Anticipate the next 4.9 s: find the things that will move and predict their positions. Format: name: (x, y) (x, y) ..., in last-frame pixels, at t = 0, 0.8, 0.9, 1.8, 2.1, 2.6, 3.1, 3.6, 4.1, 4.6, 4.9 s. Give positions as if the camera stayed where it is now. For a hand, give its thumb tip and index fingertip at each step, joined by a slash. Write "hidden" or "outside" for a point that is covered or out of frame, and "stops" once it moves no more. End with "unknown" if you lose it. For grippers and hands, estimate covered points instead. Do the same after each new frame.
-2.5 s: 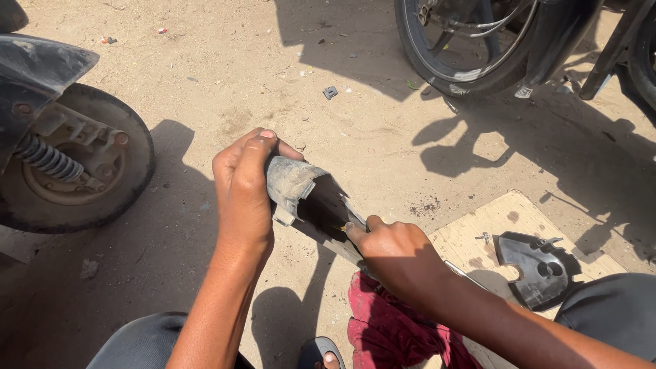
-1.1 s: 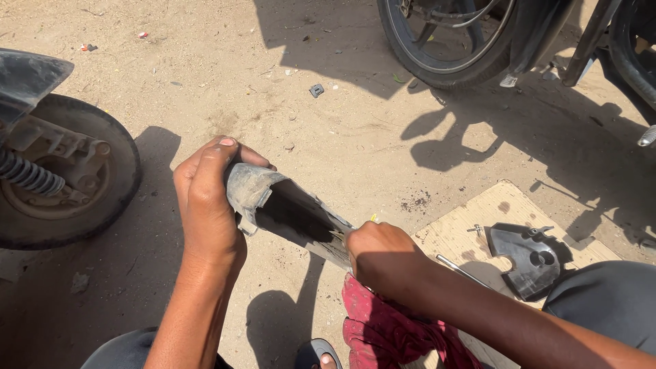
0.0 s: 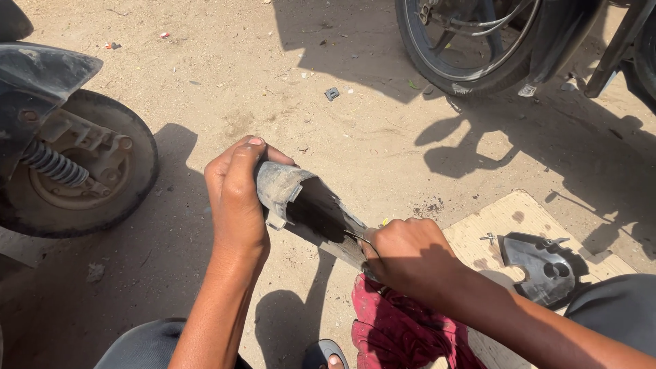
grey curved plastic cover: (310, 213) (306, 208) (309, 207) (303, 208) (306, 210) (296, 216) stops
yellow hacksaw blade: (360, 239) (349, 227) (357, 234) (353, 229) (353, 241) (342, 245) (349, 241) (351, 245) (334, 264) (348, 268) (333, 267)
left hand: (258, 143)/(292, 164) (260, 145)/(293, 168) (258, 145)/(292, 167) (254, 147)/(288, 168) (252, 147)/(286, 168) (249, 152)/(282, 171) (246, 153)/(280, 174) (256, 156)/(289, 180) (249, 158)/(284, 181) stops
right hand: (362, 248)/(380, 254) (345, 232)/(350, 231) (352, 234)/(352, 229) (347, 236)/(346, 225) (350, 242)/(350, 234) (359, 261)/(346, 245) (359, 253)/(360, 248) (349, 251)/(342, 242) (351, 282)/(332, 253) (365, 296)/(357, 283) (365, 300)/(337, 264)

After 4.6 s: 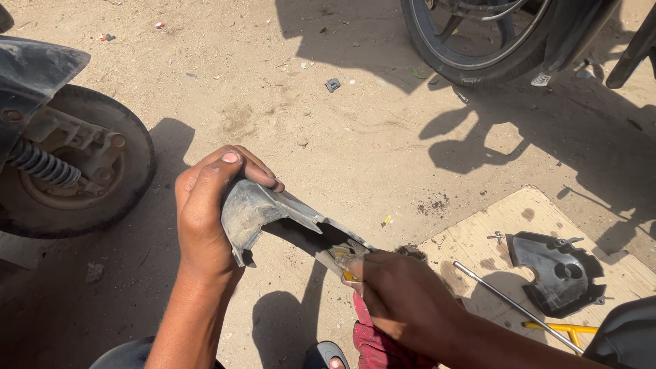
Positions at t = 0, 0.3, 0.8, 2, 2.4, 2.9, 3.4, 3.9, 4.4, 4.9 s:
grey curved plastic cover: (290, 225) (291, 222) (293, 221) (288, 211) (288, 202) (290, 208) (294, 201) (289, 201) (283, 200) (290, 200)
yellow hacksaw blade: (346, 271) (332, 269) (324, 279) (335, 222) (326, 226) (332, 228) (330, 209) (327, 206) (314, 210) (324, 215)
left hand: (232, 159)/(272, 182) (233, 158)/(273, 179) (236, 158)/(275, 180) (222, 145)/(263, 166) (218, 133)/(267, 166) (226, 134)/(272, 167) (224, 130)/(269, 164) (223, 130)/(268, 160) (227, 129)/(272, 162) (221, 129)/(268, 161)
right hand: (364, 300)/(357, 285) (364, 304)/(336, 266) (352, 286)/(305, 255) (336, 239)/(332, 214) (323, 239)/(318, 216) (336, 237)/(331, 222) (326, 221)/(324, 199) (318, 212)/(318, 191) (309, 223)/(310, 204) (325, 225)/(333, 219)

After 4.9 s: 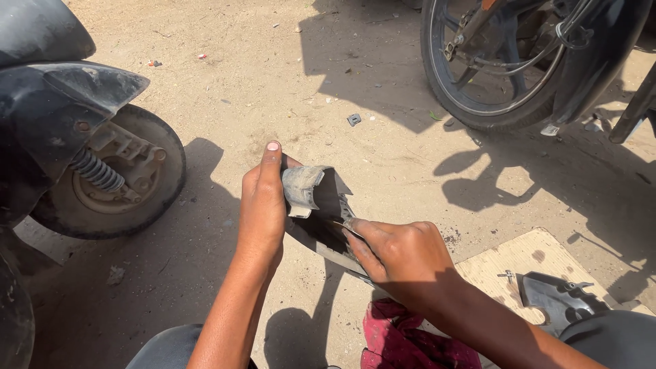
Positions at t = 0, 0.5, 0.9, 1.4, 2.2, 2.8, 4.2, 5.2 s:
grey curved plastic cover: (322, 215) (323, 217) (325, 217) (328, 221) (327, 224) (326, 226) (334, 233) (330, 229)
yellow hacksaw blade: (351, 232) (355, 233) (350, 236) (355, 235) (359, 244) (369, 247) (370, 232) (356, 234)
left hand: (271, 147)/(305, 179) (272, 148)/(305, 180) (276, 146)/(308, 178) (277, 146)/(309, 180) (279, 144)/(309, 179) (276, 147)/(307, 182) (283, 141)/(314, 176) (280, 143)/(313, 175)
right hand: (351, 241)/(358, 236) (356, 243)/(368, 246) (352, 248)/(352, 236) (359, 248)/(361, 238) (364, 256)/(374, 253) (371, 259)/(375, 250) (384, 251)/(382, 234) (359, 240)/(358, 224)

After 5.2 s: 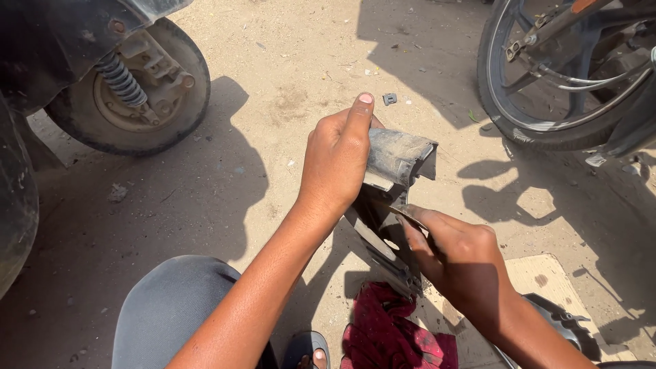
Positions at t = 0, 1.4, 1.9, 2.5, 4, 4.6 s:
grey curved plastic cover: (387, 205) (389, 219) (394, 209) (393, 209) (393, 194) (401, 196)
left hand: (364, 100)/(380, 145) (414, 112)/(392, 171) (395, 98)/(394, 157) (382, 103)/(391, 157) (366, 107)/(398, 157) (374, 112)/(403, 163)
right hand: (410, 224)/(412, 207) (403, 232)/(412, 221) (393, 228)/(410, 233) (402, 224)/(403, 210) (405, 235)/(403, 224) (398, 237)/(403, 219)

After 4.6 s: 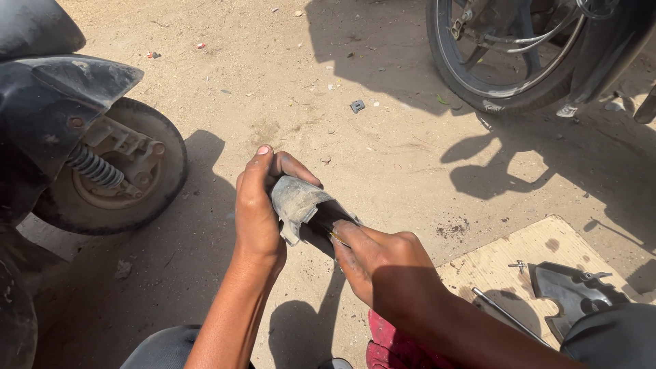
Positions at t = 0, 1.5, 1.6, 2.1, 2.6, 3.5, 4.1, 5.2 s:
grey curved plastic cover: (316, 217) (322, 213) (319, 215) (331, 213) (326, 215) (332, 216) (328, 207) (337, 226)
yellow hacksaw blade: (337, 238) (351, 229) (349, 234) (352, 252) (347, 246) (346, 252) (350, 245) (333, 263)
left hand: (261, 150)/(313, 184) (267, 149)/(315, 179) (268, 148)/(316, 178) (275, 146)/(324, 179) (278, 150)/(322, 181) (284, 146)/(328, 177) (277, 141)/(321, 170) (247, 152)/(282, 179)
right hand: (339, 251)/(342, 231) (352, 243)/(348, 220) (352, 245)/(350, 223) (339, 249)/(352, 252) (337, 247)/(350, 248) (336, 248)/(348, 250) (334, 240)/(331, 223) (347, 282)/(333, 236)

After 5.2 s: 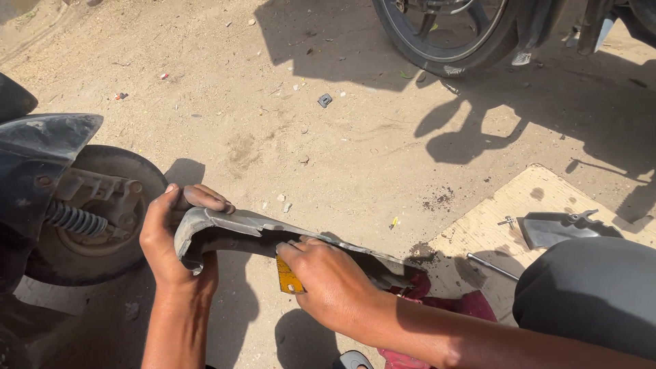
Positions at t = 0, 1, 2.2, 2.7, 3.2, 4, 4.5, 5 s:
grey curved plastic cover: (279, 238) (273, 243) (285, 247) (289, 237) (284, 235) (290, 233) (276, 238) (251, 247)
yellow hacksaw blade: (289, 274) (276, 298) (290, 329) (298, 304) (277, 272) (275, 271) (317, 272) (328, 254)
left hand: (169, 190)/(212, 207) (167, 194)/(215, 212) (168, 191)/(215, 213) (162, 192)/(206, 202) (156, 183)/(204, 194) (167, 185)/(211, 189) (159, 198)/(195, 203) (148, 197)/(212, 212)
right hand: (307, 288)/(284, 248) (285, 307)/(264, 273) (260, 304)/(222, 265) (284, 302)/(259, 242) (259, 269)/(237, 210) (259, 273)/(271, 274) (326, 280)/(315, 275) (309, 266)/(302, 252)

